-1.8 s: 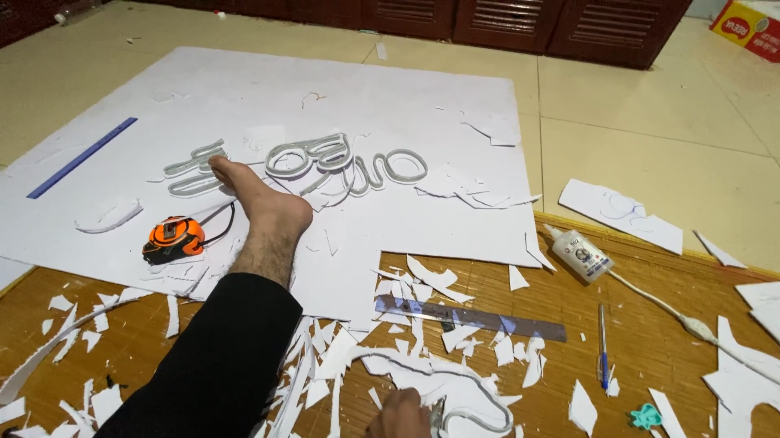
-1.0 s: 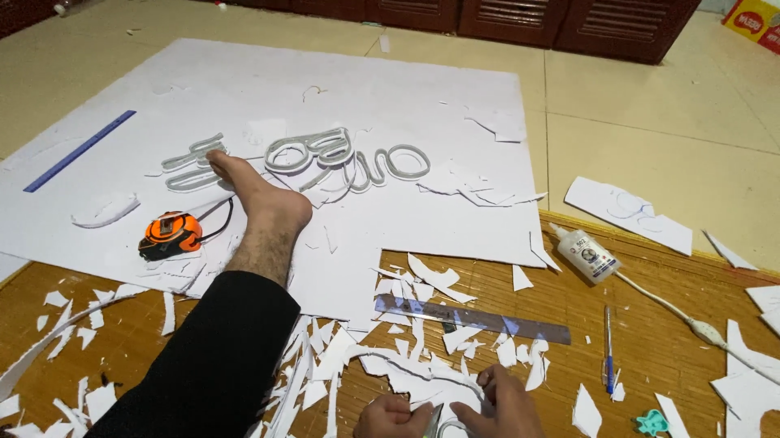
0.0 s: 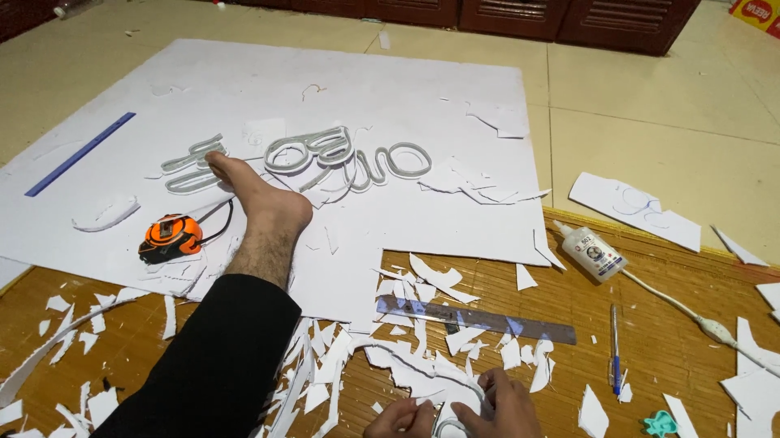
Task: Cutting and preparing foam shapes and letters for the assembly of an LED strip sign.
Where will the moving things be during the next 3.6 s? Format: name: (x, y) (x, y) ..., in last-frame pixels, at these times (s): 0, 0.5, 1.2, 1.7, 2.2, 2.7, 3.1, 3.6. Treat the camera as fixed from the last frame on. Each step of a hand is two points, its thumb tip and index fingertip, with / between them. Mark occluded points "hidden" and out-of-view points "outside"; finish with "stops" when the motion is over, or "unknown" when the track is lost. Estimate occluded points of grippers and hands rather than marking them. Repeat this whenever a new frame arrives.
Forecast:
small white foam scrap: hidden hidden hidden hidden (420, 403) (381, 398) (328, 399) hidden
left hand: (206, 170)/(230, 174) (213, 164)/(230, 175) (211, 162)/(223, 170) (212, 164)/(228, 173) (205, 169)/(225, 172) (209, 168)/(229, 175) (204, 174)/(228, 177) (222, 158)/(232, 176)
right hand: (456, 409)/(481, 389) (455, 408)/(481, 386) (455, 405)/(478, 385) (450, 410)/(474, 387) (449, 411)/(472, 387) (448, 407)/(474, 386) (458, 413)/(482, 393) (480, 394)/(492, 412)

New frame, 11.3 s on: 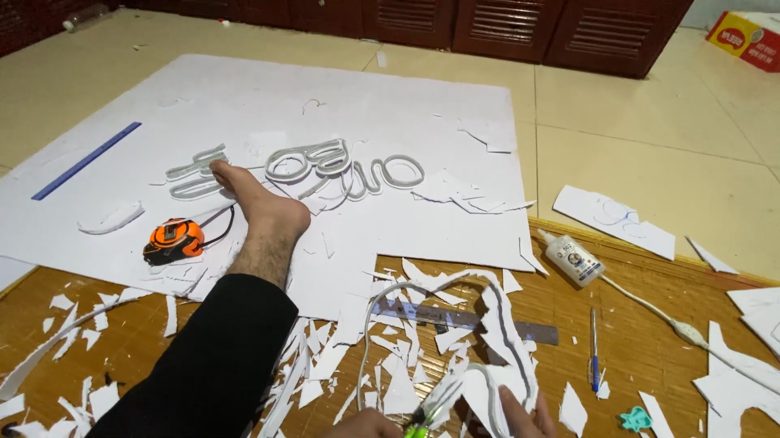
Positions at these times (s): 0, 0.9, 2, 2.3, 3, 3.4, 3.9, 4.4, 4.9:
curved white foam cutout with LED strip: hidden (497, 366) (501, 364) (486, 367) (480, 368) (483, 366) (487, 357) stops
green-handled scissors: (423, 421) (422, 421) (439, 430) (449, 429) outside outside (440, 436) (439, 433) (433, 436)

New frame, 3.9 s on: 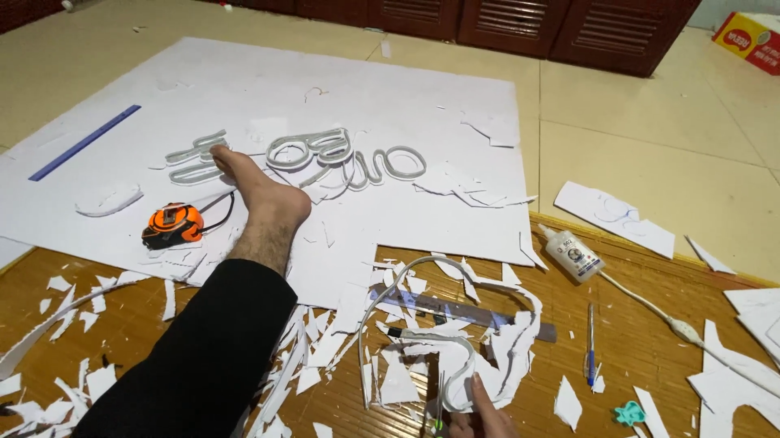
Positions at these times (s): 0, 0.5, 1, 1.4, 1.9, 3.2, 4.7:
left hand: (214, 161)/(234, 170) (211, 162)/(231, 168) (213, 161)/(232, 168) (232, 151)/(236, 170) (218, 158)/(237, 167) (213, 158)/(230, 165) (221, 152)/(233, 165)
right hand: (479, 379)/(451, 391) (475, 384)/(451, 386) (468, 387)/(457, 396) (467, 386)/(454, 405) (464, 389)/(461, 415) (464, 399)/(451, 414) (471, 392)/(482, 425)

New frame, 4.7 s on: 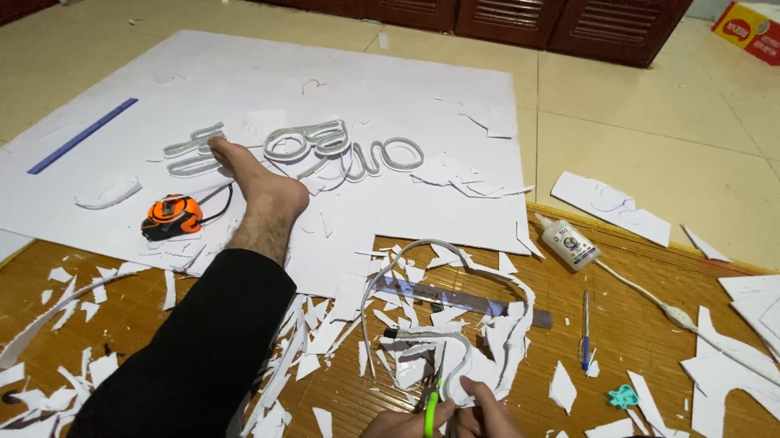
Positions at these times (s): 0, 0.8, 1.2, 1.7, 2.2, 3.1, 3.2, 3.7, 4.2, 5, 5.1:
curved white foam cutout with LED strip: (479, 343) (482, 340) (483, 336) (492, 332) (497, 336) (495, 346) (496, 346) (497, 347) (497, 347) stops
green-handled scissors: (433, 397) (442, 396) (432, 398) (439, 400) (403, 391) (454, 419) stops
left hand: (220, 144)/(232, 158) (212, 156)/(233, 162) (211, 154)/(234, 161) (208, 152)/(229, 156) (209, 155)/(234, 160) (209, 155)/(234, 159) (213, 152)/(236, 160) (233, 144)/(233, 158) (214, 151)/(232, 160) stops
right hand: (470, 381)/(481, 413) (488, 372)/(464, 380) (507, 368)/(485, 370) (518, 366)/(495, 360) (510, 369)/(494, 379) (494, 380)/(488, 395) (495, 380)/(491, 394) (494, 382)/(495, 398) (493, 383)/(496, 393) (488, 391)/(478, 394) (485, 391)/(479, 397)

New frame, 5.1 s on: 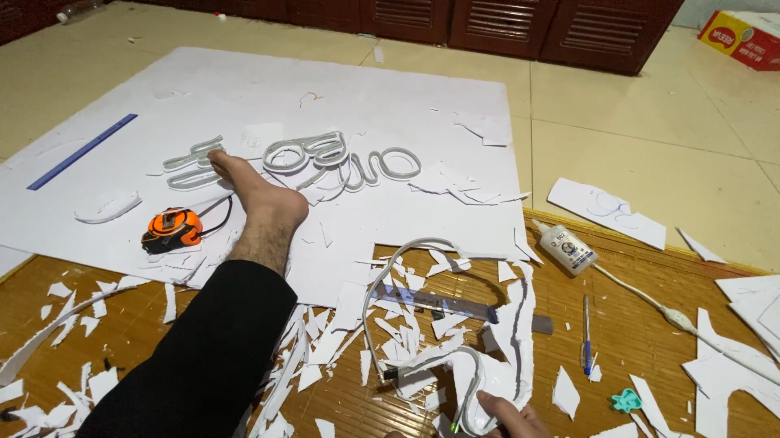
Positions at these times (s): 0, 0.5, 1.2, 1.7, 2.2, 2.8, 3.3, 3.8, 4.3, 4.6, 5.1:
left hand: (208, 167)/(229, 171) (212, 166)/(232, 170) (226, 155)/(232, 171) (221, 162)/(232, 170) (224, 157)/(231, 171) (223, 156)/(230, 172) (218, 161)/(239, 174) (217, 165)/(232, 176) (214, 163)/(228, 171) (209, 168)/(230, 174) (219, 161)/(231, 173)
right hand: (487, 401)/(481, 406) (486, 403)/(481, 414) (486, 402)/(481, 406) (487, 403)/(479, 404) (486, 402)/(482, 417) (485, 401)/(479, 409) (483, 402)/(480, 412) (479, 405)/(477, 412) (485, 423)/(476, 408) (483, 399)/(487, 411) (481, 402)/(476, 411)

